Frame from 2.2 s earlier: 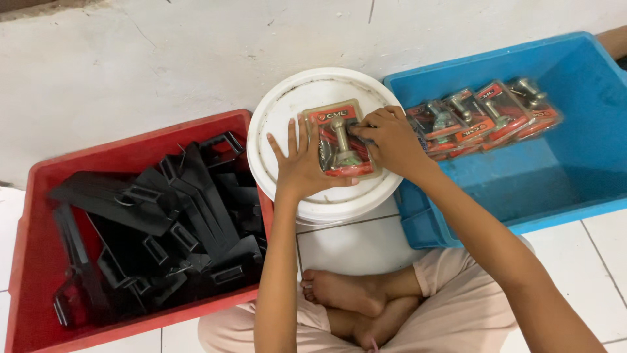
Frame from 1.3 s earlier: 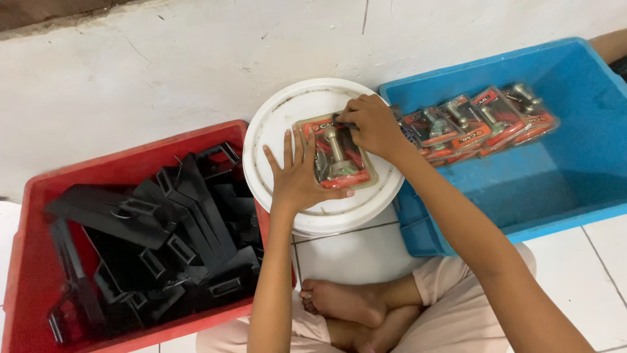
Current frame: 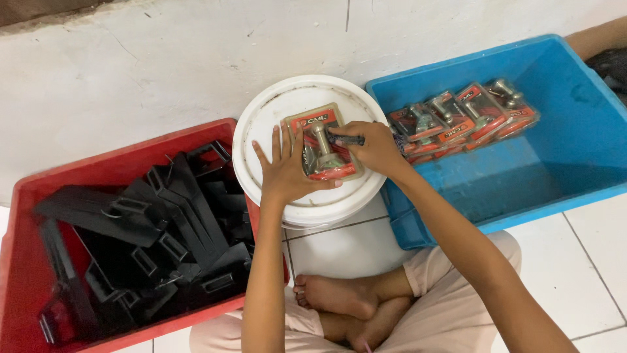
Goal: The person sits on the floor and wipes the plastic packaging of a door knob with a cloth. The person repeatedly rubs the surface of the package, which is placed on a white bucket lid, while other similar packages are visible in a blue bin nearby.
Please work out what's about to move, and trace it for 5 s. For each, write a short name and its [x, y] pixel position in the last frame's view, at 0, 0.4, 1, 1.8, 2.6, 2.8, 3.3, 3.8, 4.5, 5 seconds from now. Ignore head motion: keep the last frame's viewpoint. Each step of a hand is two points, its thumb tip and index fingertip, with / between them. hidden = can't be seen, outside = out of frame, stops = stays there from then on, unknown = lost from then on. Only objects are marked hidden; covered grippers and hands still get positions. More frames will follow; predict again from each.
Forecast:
dark blue patterned cloth: [353, 140] [363, 155] [383, 124] [396, 171] [349, 146] [348, 139] [358, 153] [355, 117] [375, 130] [395, 149]
right hand: [338, 143]/[332, 137] [353, 157]/[339, 154] [351, 140]/[341, 143] [358, 176]/[356, 174] [351, 153]/[343, 144] [346, 146]/[337, 134] [358, 156]/[344, 150] [340, 120]/[329, 119] [327, 117]/[320, 119] [345, 145]/[332, 142]

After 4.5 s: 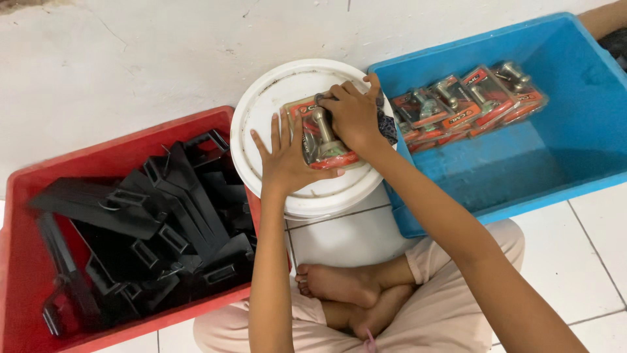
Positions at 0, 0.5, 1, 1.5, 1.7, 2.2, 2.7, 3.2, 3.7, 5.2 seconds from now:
dark blue patterned cloth: [378, 118] [399, 138] [377, 130] [388, 108] [392, 118] [365, 134] [376, 122] [358, 126] [361, 127] [380, 121]
right hand: [328, 104]/[320, 106] [346, 133]/[333, 131] [348, 128]/[341, 132] [340, 101]/[334, 108] [344, 122]/[340, 120] [350, 139]/[344, 136] [347, 132]/[341, 127] [352, 132]/[341, 123] [346, 136]/[344, 130] [347, 130]/[343, 127]

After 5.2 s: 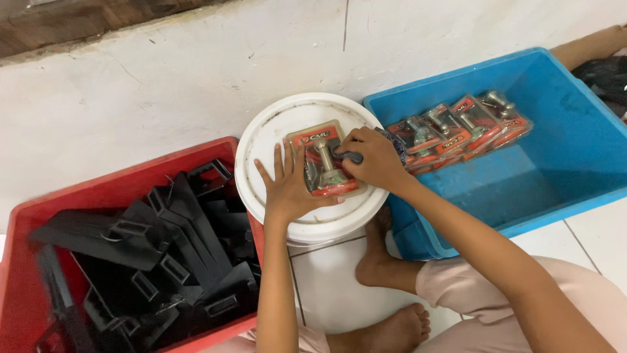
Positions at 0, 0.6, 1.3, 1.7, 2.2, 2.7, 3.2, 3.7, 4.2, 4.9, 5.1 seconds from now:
dark blue patterned cloth: [376, 148] [367, 152] [371, 155] [363, 159] [354, 170] [374, 125] [372, 136] [359, 162] [375, 121] [357, 163] [353, 151]
right hand: [345, 156]/[341, 154] [347, 161]/[343, 156] [335, 136]/[331, 137] [331, 141]/[336, 140] [348, 173]/[355, 174] [332, 132]/[333, 135] [328, 136]/[330, 140] [354, 166]/[350, 168] [335, 135]/[330, 132] [347, 166]/[346, 163] [339, 149]/[339, 144]

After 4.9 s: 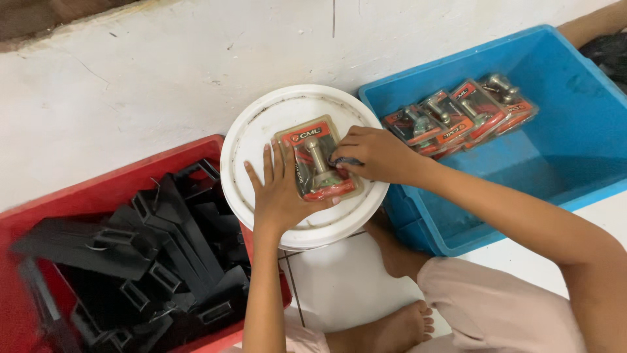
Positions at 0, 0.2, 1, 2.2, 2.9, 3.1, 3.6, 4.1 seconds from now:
dark blue patterned cloth: [351, 161] [347, 148] [380, 202] [362, 155] [354, 152] [357, 128] [368, 167] [385, 157]
right hand: [340, 164]/[339, 160] [331, 146]/[331, 140] [358, 185]/[353, 178] [344, 150]/[341, 152] [332, 142]/[335, 138] [325, 129]/[324, 126] [334, 155]/[336, 149] [331, 133]/[333, 135]

